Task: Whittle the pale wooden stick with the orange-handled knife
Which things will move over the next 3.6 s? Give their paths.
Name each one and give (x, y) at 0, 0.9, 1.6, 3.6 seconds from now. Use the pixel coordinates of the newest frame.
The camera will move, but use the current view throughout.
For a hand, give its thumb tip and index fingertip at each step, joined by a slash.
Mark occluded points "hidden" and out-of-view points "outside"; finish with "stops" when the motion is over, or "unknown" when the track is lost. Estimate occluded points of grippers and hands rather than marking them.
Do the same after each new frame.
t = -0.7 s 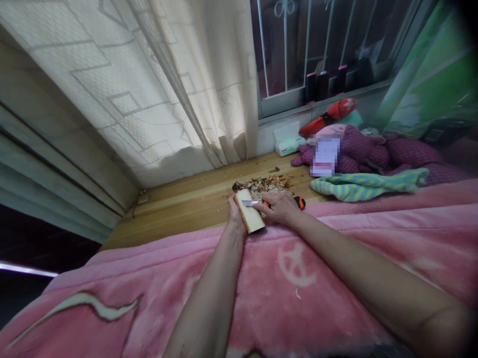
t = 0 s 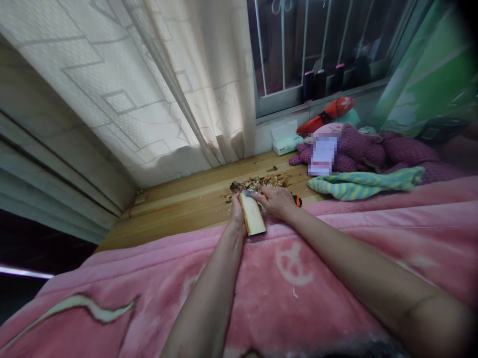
right hand: (254, 196)/(262, 197) (253, 205)/(263, 205) (259, 197)/(267, 197) (253, 212)/(262, 206)

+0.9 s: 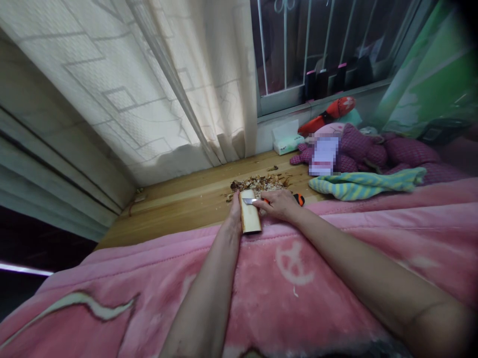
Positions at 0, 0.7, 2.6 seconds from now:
right hand: (254, 203)/(263, 204) (260, 196)/(268, 196) (253, 211)/(263, 205)

